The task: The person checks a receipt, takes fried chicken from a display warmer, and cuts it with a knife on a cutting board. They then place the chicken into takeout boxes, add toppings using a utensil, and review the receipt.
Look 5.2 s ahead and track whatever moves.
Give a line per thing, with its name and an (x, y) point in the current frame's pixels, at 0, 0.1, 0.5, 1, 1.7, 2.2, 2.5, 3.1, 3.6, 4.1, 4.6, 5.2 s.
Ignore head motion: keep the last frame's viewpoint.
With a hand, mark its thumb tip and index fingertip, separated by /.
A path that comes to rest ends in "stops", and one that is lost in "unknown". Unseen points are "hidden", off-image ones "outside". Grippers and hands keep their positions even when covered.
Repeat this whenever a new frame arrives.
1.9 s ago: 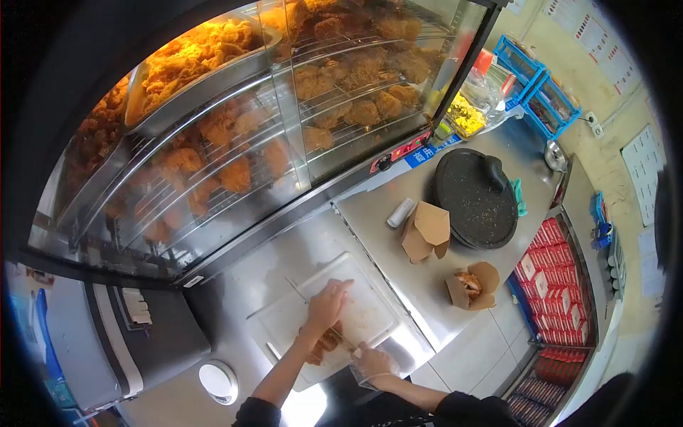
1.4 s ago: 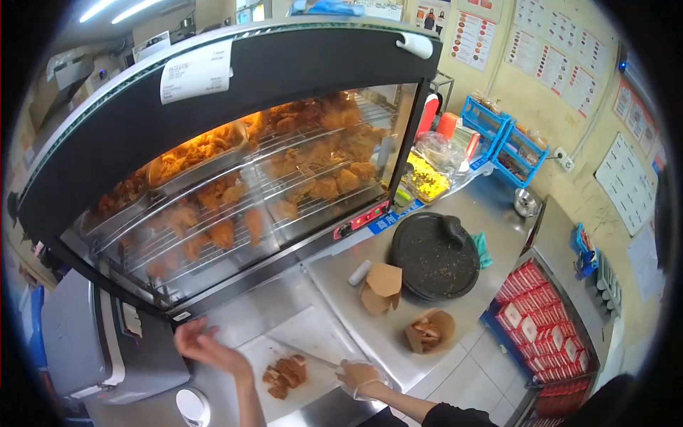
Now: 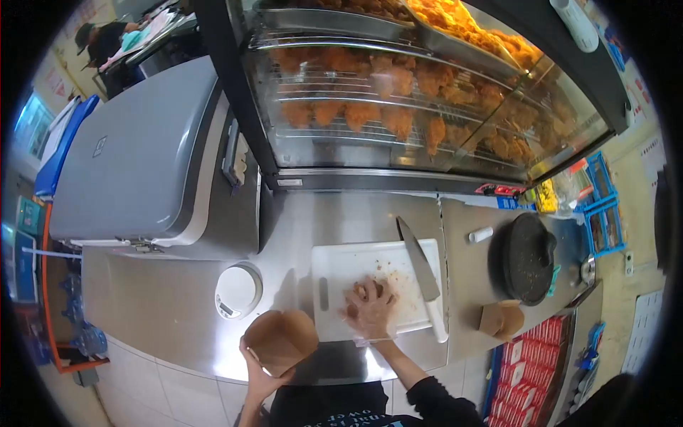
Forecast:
sliced fried chicken: (368, 296) (366, 299) (398, 318) (424, 349) (556, 274) (559, 242) stops
brown paper takeout box: (281, 341) (283, 330) (343, 323) (419, 339) (557, 269) (562, 238) stops
brown paper takeout box: (502, 319) (502, 319) (502, 319) (505, 319) (565, 285) (575, 238) stops
lime green plastic spoon: hidden hidden hidden hidden (528, 176) (528, 176) (520, 164) (556, 174) (547, 238) (525, 285) (559, 257) (591, 251)
square container of green seasoning: hidden hidden hidden hidden (524, 190) (524, 190) (524, 190) (543, 192) (540, 268) (535, 292) (538, 283) (588, 246)
clear square lid with dark clips: hidden hidden hidden hidden (526, 188) (526, 188) (526, 188) (539, 191) (530, 270) (523, 266) (545, 255) (525, 273)
left hand: (295, 369)/(246, 332) (297, 360)/(251, 322) (340, 354)/(319, 302) (444, 377)/(441, 338) (572, 287)/(564, 262) (567, 250)/(564, 229) (546, 215)/(540, 208) (541, 197)/(535, 200) (536, 277)/(534, 281) (540, 293)/(534, 281) (547, 293)/(537, 280) (589, 260)/(593, 232)
right hand: (344, 311)/(352, 293) (347, 311)/(351, 297) (381, 330)/(386, 318) (528, 332)/(523, 332) (577, 294)/(574, 299) (586, 229)/(585, 228) (525, 180)/(523, 177) (557, 191)/(555, 188) (552, 259)/(548, 250) (536, 288)/(533, 277) (564, 272)/(561, 263) (598, 249)/(595, 245)

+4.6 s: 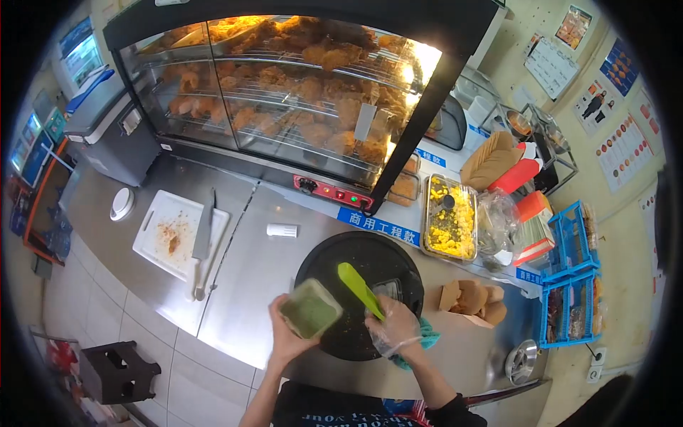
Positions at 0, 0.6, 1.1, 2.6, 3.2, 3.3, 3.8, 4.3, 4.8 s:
lime green plastic spoon: (361, 290) (452, 310) (503, 295) (366, 293) (416, 282) (431, 283) (466, 289) (448, 283) (450, 209)
square container of green seasoning: (311, 310) (444, 297) (484, 285) (315, 364) (370, 332) (379, 332) (417, 327) (431, 323) (424, 232)
clear square lid with dark clips: (384, 297) (348, 310) (348, 310) (355, 312) (371, 331) (379, 331) (416, 326) (428, 323) (424, 231)
left hand: (322, 334)/(289, 295) (436, 324)/(442, 267) (478, 306)/(487, 260) (325, 390)/(288, 349) (361, 359)/(344, 304) (371, 359)/(354, 303) (408, 358)/(406, 313) (420, 353)/(423, 310) (403, 234)/(392, 223)
right hand: (365, 319)/(367, 303) (478, 314)/(474, 305) (514, 303)/(508, 297) (366, 316)/(381, 305) (395, 313)/(398, 309) (403, 313)/(406, 309) (437, 307)/(438, 300) (447, 304)/(431, 292) (437, 223)/(436, 223)

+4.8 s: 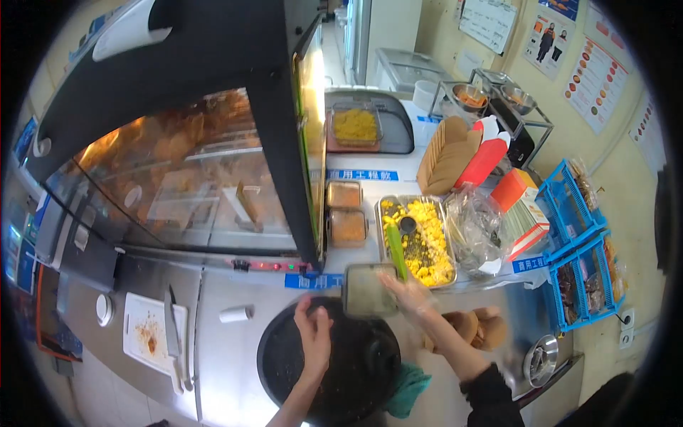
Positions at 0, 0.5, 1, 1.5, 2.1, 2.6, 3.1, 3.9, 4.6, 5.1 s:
lime green plastic spoon: (397, 252) (368, 176) (378, 157) (385, 329) outside (348, 372) (436, 395) (516, 345) (505, 333) (511, 357)
square container of green seasoning: (370, 290) (350, 262) stops
clear square lid with dark clips: (370, 288) (351, 259) stops
square container of red seasoning: (345, 195) (345, 195) (359, 185) (356, 383) (301, 408) (248, 406) (416, 401) (500, 344) (461, 339) (501, 346)
clear square lid with dark clips: (345, 193) (345, 193) (359, 184) (359, 378) (319, 391) (329, 385) (322, 380) stops
left hand: (331, 317)/(321, 300) (363, 268)/(348, 273) (348, 297)/(334, 283) (330, 390)/(316, 368) (328, 422)/(281, 392) outside/(224, 400) outside/(392, 381) (499, 372)/(488, 329) (480, 363)/(445, 327) (497, 373)/(493, 328)
right hand: (380, 280)/(386, 271) (361, 198)/(371, 197) (367, 176)/(372, 185) (368, 363)/(381, 365) outside/(292, 420) (331, 402)/(338, 382) (476, 397)/(463, 387) (534, 343)/(521, 340) (514, 351)/(514, 341) (531, 357)/(528, 345)

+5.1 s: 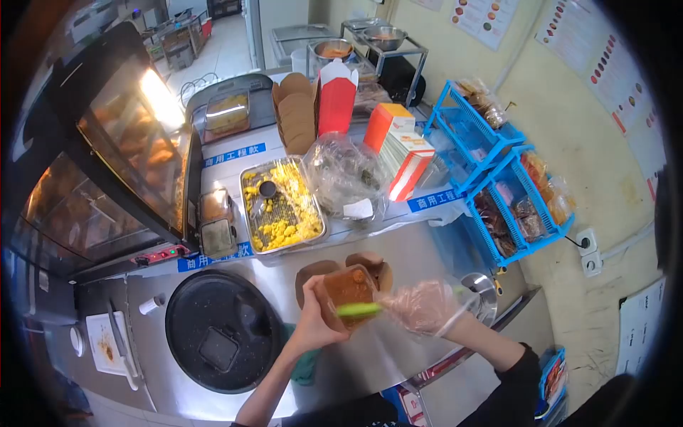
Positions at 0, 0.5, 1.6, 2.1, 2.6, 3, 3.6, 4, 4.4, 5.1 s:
lime green plastic spoon: (359, 310) (391, 284) (205, 352) (205, 383) (221, 426) (226, 399) (228, 319) (231, 316) (234, 173) (198, 198)
square container of red seasoning: (348, 296) (306, 298) (182, 400) (185, 386) (178, 378) (188, 366) (207, 356) (206, 353) (215, 208) (213, 178)
clear square lid with dark clips: (218, 349) (218, 349) (220, 366) (182, 356) (185, 374) (192, 363) (210, 354) (207, 352) (217, 207) (212, 176)
left hand: (353, 329)/(326, 276) (317, 330)/(280, 284) (189, 417)/(162, 396) (192, 411)/(160, 375) (186, 409)/(153, 353) (194, 402)/(155, 347) (183, 381)/(176, 333) (180, 349)/(176, 321) (174, 259)/(160, 244) (161, 302)/(142, 288)
right hand: (393, 308)/(387, 294) (403, 296)/(406, 287) (221, 387)/(201, 342) (186, 377)/(177, 369) (201, 404)/(177, 400) (198, 393)/(175, 376) (206, 360)/(214, 324) (204, 351)/(211, 318) (216, 197)/(224, 189) (203, 214)/(208, 203)

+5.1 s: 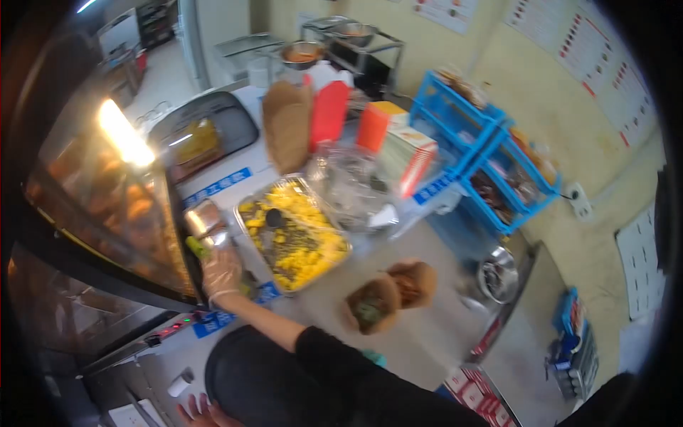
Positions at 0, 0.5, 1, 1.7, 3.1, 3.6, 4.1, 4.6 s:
sliced fried chicken: (368, 311) (368, 307) (385, 298) hidden (389, 298) stops
brown paper takeout box: (371, 305) (365, 304) (386, 292) stops
brown paper takeout box: (412, 284) (399, 283) (424, 269) (425, 275) stops
lime green plastic spoon: (198, 249) (220, 275) stops
curled white paper receipt: (180, 383) (180, 383) (180, 383) (178, 408) (486, 337) (482, 334) (484, 355) (492, 371)
left hand: (223, 397)/(187, 388) (354, 318)/(343, 313) (376, 317)/(364, 306) outside (492, 390)/(474, 379) (495, 364)/(481, 358) (492, 392)/(474, 385) (495, 376)/(490, 369)
right hand: (212, 267)/(213, 252) (422, 275)/(426, 283) (455, 268)/(455, 262) (170, 410)/(177, 398) (534, 291)/(521, 285) (524, 271)/(520, 251) (502, 332)/(493, 318) (495, 374)/(490, 356)

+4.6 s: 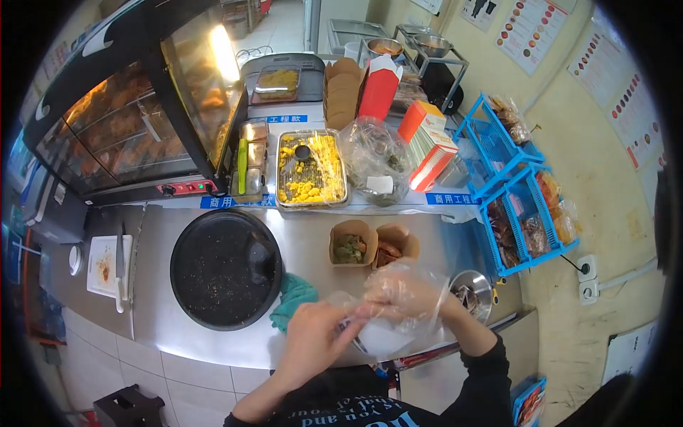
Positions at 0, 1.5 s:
curled white paper receipt: (374, 332) (371, 303)
left hand: (361, 320)/(360, 306) (369, 314)/(372, 285)
right hand: (361, 314)/(374, 304) (416, 255)/(416, 269)

